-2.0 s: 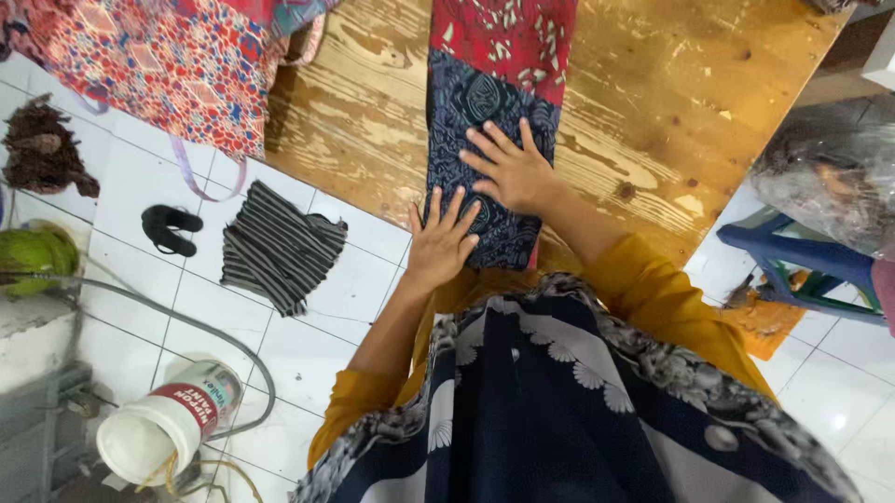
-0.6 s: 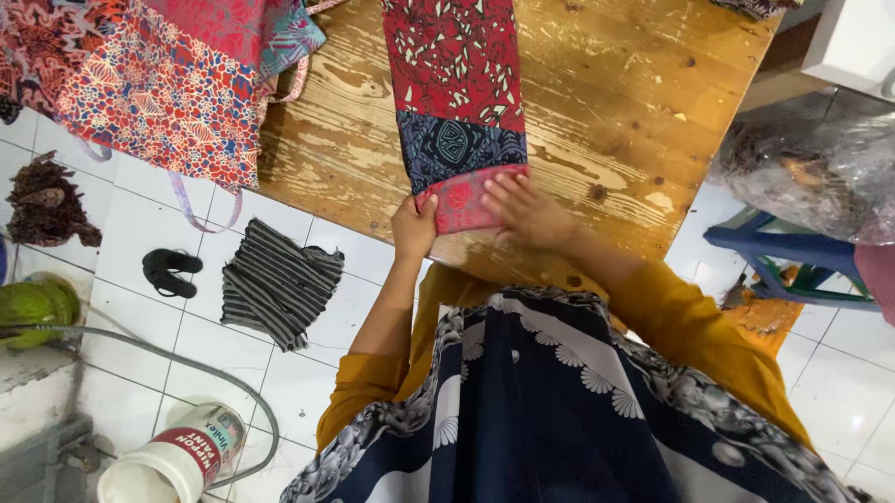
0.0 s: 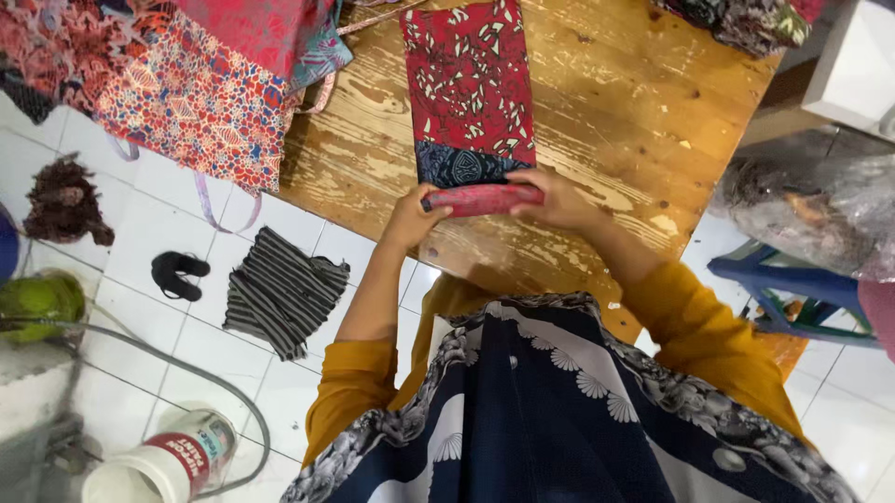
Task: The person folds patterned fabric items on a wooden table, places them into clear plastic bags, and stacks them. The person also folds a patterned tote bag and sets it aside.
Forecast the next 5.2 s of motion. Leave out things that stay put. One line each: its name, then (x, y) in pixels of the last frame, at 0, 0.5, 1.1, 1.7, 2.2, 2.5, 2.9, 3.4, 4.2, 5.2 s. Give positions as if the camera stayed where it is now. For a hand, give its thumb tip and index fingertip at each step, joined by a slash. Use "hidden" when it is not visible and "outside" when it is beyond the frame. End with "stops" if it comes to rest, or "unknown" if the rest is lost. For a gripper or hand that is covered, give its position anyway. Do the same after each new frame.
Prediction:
pink, red and navy patchwork fabric bag: (473, 119) (452, 115) (476, 116) (486, 101) (474, 124) (471, 152) (488, 153) (482, 166) (484, 204) (501, 215)
left hand: (452, 209)/(439, 192) (432, 188)/(417, 180) (433, 199)/(425, 196) (473, 187)/(478, 146) (466, 196)/(496, 110) (464, 199)/(477, 118) (475, 192)/(460, 132) (472, 185)/(468, 154) (434, 211)/(409, 190) (457, 239)/(465, 235)
right hand: (513, 206)/(510, 178) (506, 151)/(526, 132) (509, 215)/(507, 163) (504, 158)/(509, 144) (497, 66)/(496, 47) (489, 102)/(471, 87) (494, 159)/(482, 123) (510, 136)/(494, 117) (498, 262)/(488, 233) (527, 220)/(527, 207)

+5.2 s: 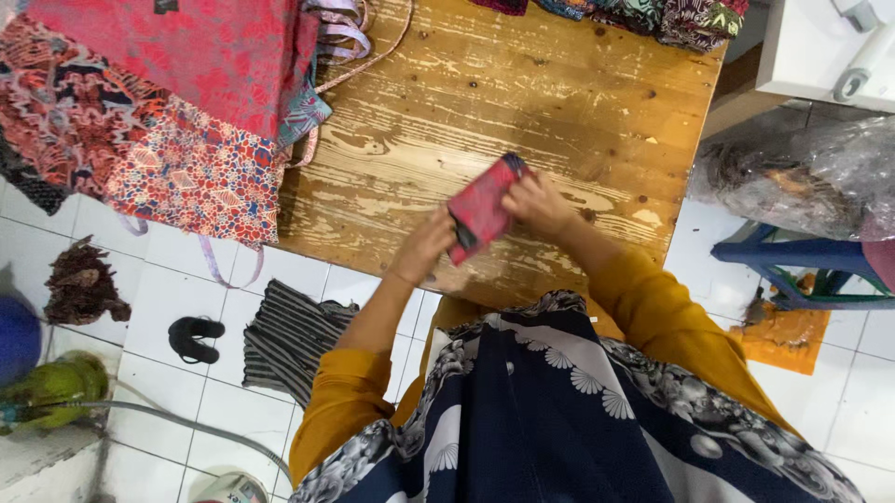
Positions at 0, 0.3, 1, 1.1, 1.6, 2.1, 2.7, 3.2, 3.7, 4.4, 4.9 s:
pink, red and navy patchwork fabric bag: (485, 207) (484, 196) (504, 228) (503, 233) (484, 231) (501, 219) (523, 171) (552, 111) outside outside outside
left hand: (444, 236)/(451, 231) (455, 203)/(439, 177) (487, 229)/(475, 211) (484, 233)/(473, 216) (459, 222)/(460, 213) (478, 214)/(480, 205) (492, 162)/(499, 153) (528, 99)/(529, 91) outside outside (397, 83)/(383, 68)
right hand: (512, 209)/(509, 197) (519, 192)/(518, 180) (529, 220)/(535, 201) (527, 223)/(533, 206) (509, 207)/(509, 185) (521, 203)/(518, 178) (553, 111)/(554, 113) (589, 30)/(593, 22) outside outside (458, 4)/outside

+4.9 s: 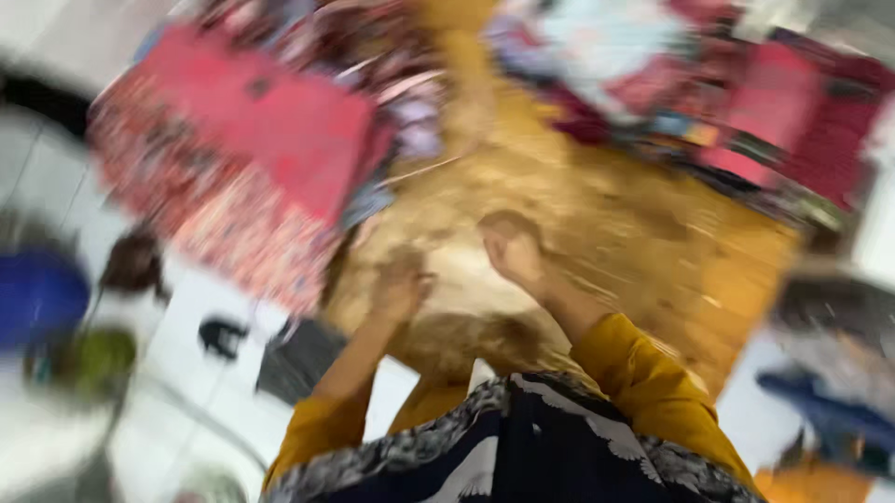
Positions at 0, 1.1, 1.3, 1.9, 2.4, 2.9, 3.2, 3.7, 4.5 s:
pink and orange patchwork tote bag: (238, 161) (175, 235) (164, 235) (419, 307) (495, 373) (465, 372) (451, 390) (430, 346) (506, 355)
left hand: (424, 279)/(413, 260) (210, 364)/(213, 364) (221, 342)/(230, 336) (298, 384)/(278, 365) (387, 488)/(411, 457) (399, 487)/(431, 464) outside/(389, 499) outside/(540, 490) (421, 402)/(408, 380)
right hand: (485, 231)/(481, 222) (291, 244)/(312, 214) (269, 338)/(280, 306) (581, 371)/(577, 336) (387, 285)/(386, 262) (314, 319)/(323, 297) (282, 327)/(279, 296) (513, 223)/(505, 201) (628, 283)/(641, 257)

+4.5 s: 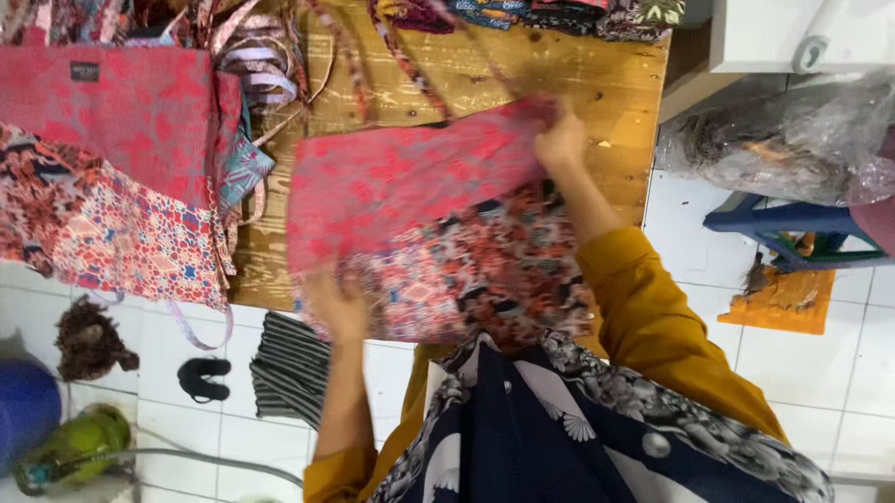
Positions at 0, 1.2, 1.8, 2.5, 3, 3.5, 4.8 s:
pink and orange patchwork tote bag: (441, 224) (471, 226) (460, 195) (465, 213) (464, 222) (460, 227) (449, 186)
left hand: (362, 277)/(345, 259) (338, 148)/(336, 146) (340, 77)/(316, 70) (351, 187)/(359, 157) (368, 323)/(327, 302) (322, 303)/(339, 272) (369, 282)/(377, 255)
right hand: (541, 124)/(548, 93) (594, 107)/(606, 101) (574, 42)/(584, 20) (551, 194)/(535, 156) (572, 355)/(554, 313) (589, 305)/(576, 289) (573, 144)/(567, 127)

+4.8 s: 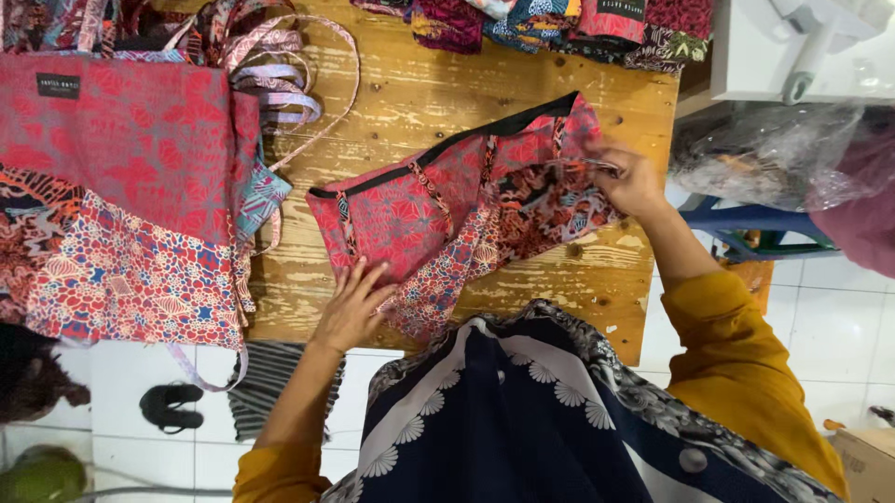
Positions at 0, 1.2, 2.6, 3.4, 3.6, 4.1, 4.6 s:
pink and orange patchwork tote bag: (468, 217) (492, 185) (471, 192) (474, 193) (468, 223) (418, 220) (410, 242)
left hand: (386, 316)/(394, 288) (466, 205)/(454, 179) (321, 229)/(321, 233) (330, 234)/(315, 228) (339, 292)/(328, 281) (383, 366)/(379, 371) (415, 358)/(410, 330)
right hand: (590, 176)/(586, 160) (610, 114)/(610, 108) (572, 89)/(577, 89) (537, 134)/(546, 96) (507, 153)/(502, 115) (406, 221)/(394, 189) (418, 331)/(400, 304)

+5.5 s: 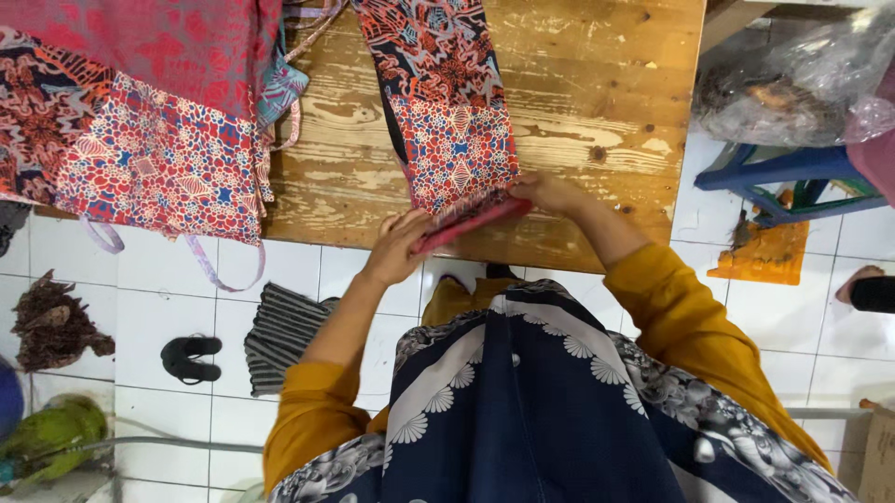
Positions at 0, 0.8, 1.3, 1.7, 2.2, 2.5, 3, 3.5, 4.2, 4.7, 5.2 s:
pink and orange patchwork tote bag: (445, 112) (456, 93) (460, 92) (467, 90) (461, 90) (468, 86) (489, 108) (496, 101) (511, 113) (519, 123) (513, 138)
left hand: (422, 253)/(430, 223) (439, 203)/(425, 215) (450, 186)/(430, 172) (457, 192)/(451, 179) (446, 165)/(433, 167) (456, 164)/(434, 159) (468, 155)/(445, 146) (468, 149)/(454, 126) (486, 148)/(493, 127) (486, 186)/(495, 168) (506, 237)/(499, 204)
right hand: (510, 192)/(508, 196) (518, 163)/(521, 156) (517, 199)/(493, 175) (517, 172)/(507, 154) (525, 136)/(535, 125) (520, 188)/(508, 146) (517, 112)/(518, 100) (529, 116)/(533, 107) (529, 125)/(518, 100) (531, 196)/(530, 180) (531, 240)/(529, 228)

